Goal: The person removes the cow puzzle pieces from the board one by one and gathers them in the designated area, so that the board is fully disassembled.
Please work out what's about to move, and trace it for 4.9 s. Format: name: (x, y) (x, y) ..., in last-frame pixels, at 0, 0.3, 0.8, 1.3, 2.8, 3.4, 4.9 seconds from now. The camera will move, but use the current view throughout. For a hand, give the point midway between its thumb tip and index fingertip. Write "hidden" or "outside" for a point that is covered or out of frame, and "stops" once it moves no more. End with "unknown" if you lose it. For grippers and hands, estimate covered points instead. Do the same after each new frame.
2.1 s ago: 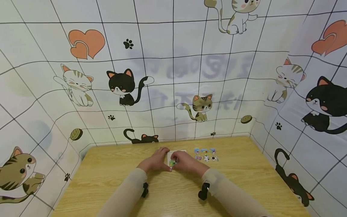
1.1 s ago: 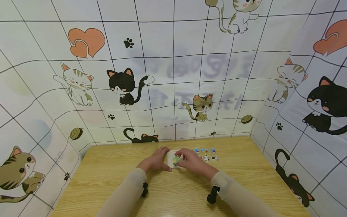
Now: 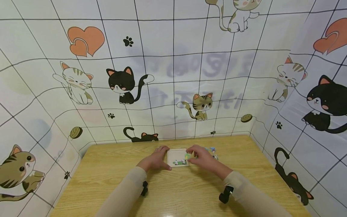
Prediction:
light green puzzle piece: (188, 156) (191, 156) (197, 157) (199, 158) (199, 164) stops
right hand: (189, 157) (192, 157) (198, 157) (201, 158) (201, 165) (201, 166) (197, 164)

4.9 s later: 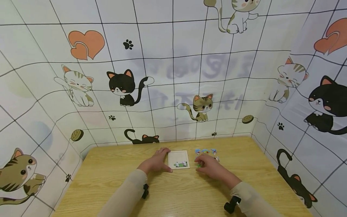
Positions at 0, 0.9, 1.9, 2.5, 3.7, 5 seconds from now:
green and white puzzle piece: (179, 165) (179, 164) (178, 165) (179, 164) (180, 160) (188, 157)
right hand: (198, 166) (179, 166) (180, 167) (180, 166) (179, 162) (188, 159)

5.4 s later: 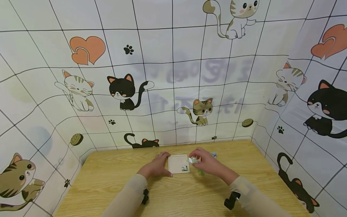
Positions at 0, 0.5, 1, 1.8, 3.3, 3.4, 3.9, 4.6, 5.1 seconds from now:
green and white puzzle piece: (194, 160) (199, 159) (203, 158) (208, 159) (210, 170) (210, 170) (210, 171) (210, 171) hidden
right hand: (192, 162) (198, 161) (203, 159) (209, 159) (210, 171) (210, 171) (211, 172) (211, 172) (205, 167)

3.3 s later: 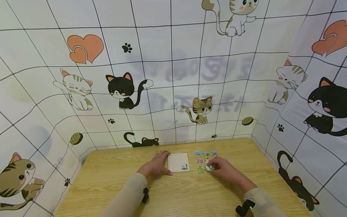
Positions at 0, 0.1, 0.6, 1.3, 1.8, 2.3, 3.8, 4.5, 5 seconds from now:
white, black and green corner puzzle piece: (185, 167) (185, 167) (185, 167) (185, 167) (185, 167) (185, 167) (184, 165) (186, 161) (194, 161)
right hand: (210, 170) (210, 170) (210, 170) (210, 170) (204, 166) (188, 165) (185, 168) (186, 163) (193, 162)

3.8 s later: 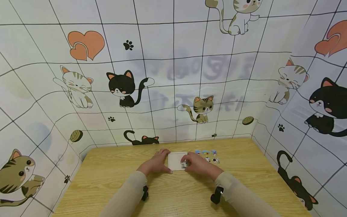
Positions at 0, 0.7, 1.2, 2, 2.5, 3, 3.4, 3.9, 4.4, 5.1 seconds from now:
white, black and green corner puzzle piece: (184, 164) (186, 160) (194, 160) (203, 159) (207, 158) (211, 159) (216, 159) (220, 162) (221, 166) (221, 169)
right hand: (185, 167) (186, 162) (193, 161) (203, 160) (208, 159) (213, 159) (218, 159) (222, 163) (223, 166) (222, 170)

